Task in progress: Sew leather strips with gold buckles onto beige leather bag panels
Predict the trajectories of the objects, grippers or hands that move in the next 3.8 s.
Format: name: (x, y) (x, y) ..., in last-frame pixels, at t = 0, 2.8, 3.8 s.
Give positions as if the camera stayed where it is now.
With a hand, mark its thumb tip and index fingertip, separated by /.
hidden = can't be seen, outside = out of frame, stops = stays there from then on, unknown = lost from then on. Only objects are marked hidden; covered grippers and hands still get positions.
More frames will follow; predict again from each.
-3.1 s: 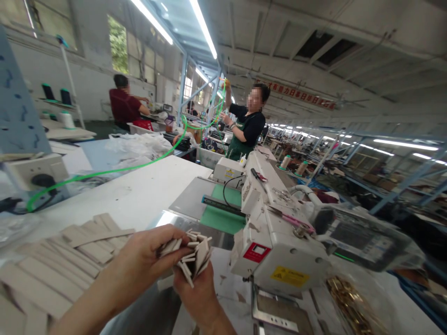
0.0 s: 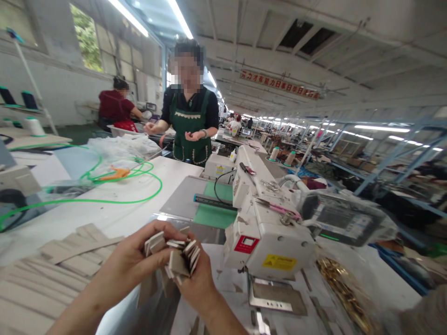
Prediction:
bundle of beige leather strips: (173, 257) (168, 261) (163, 271)
left hand: (175, 248)/(174, 243) (169, 239)/(162, 242) (171, 296)/(161, 252)

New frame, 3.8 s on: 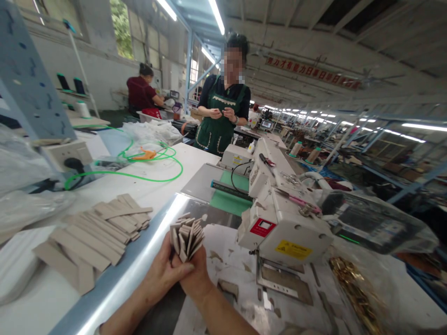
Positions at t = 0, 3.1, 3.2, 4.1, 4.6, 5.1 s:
bundle of beige leather strips: (186, 238) (189, 242) (185, 243) (181, 249) (177, 250) (186, 237)
left hand: (192, 258)/(184, 223) (128, 219)/(127, 217) (118, 218)/(118, 217) (114, 221)/(113, 217) (134, 223)/(133, 222) (141, 228)/(138, 221)
right hand: (175, 248)/(177, 237) (179, 247)/(180, 239) (177, 248)/(176, 244) (171, 255)/(171, 248) (166, 258)/(168, 245) (171, 250)/(172, 238)

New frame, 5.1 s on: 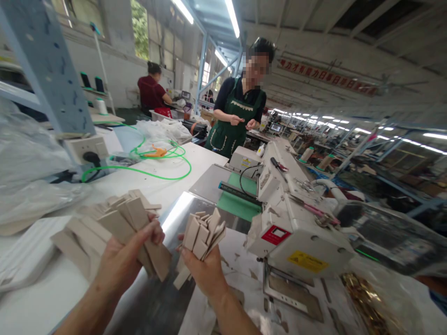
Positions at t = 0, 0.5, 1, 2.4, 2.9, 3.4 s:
bundle of beige leather strips: (196, 238) (190, 240) (182, 242) (195, 242) (186, 276) (169, 269)
left hand: (154, 225)/(150, 218) (172, 235)/(173, 232) (180, 240)/(179, 236) (177, 232)/(178, 233) unknown
right hand: (180, 249)/(181, 238) (182, 249)/(181, 235) (179, 251)/(179, 232) (188, 247)/(188, 237) (190, 247)/(183, 245) (178, 276)/(174, 232)

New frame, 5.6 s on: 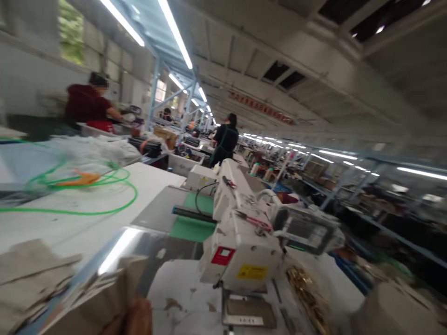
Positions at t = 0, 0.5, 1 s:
bundle of beige leather strips: hidden (94, 310) (76, 309)

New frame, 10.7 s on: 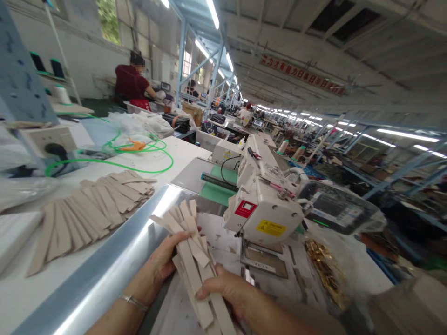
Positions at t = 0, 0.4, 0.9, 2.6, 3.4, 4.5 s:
bundle of beige leather strips: (193, 265) (192, 278) (198, 280) (168, 218) stops
left hand: (192, 235)/(197, 231) (187, 228)/(190, 226) (168, 217)/(164, 214) (180, 240)/(165, 201) (186, 238)/(172, 211) unknown
right hand: (203, 298)/(195, 276) (205, 320)/(199, 292) outside/(221, 320) (159, 235)/(165, 213) (157, 243)/(154, 228) (149, 242)/(163, 215)

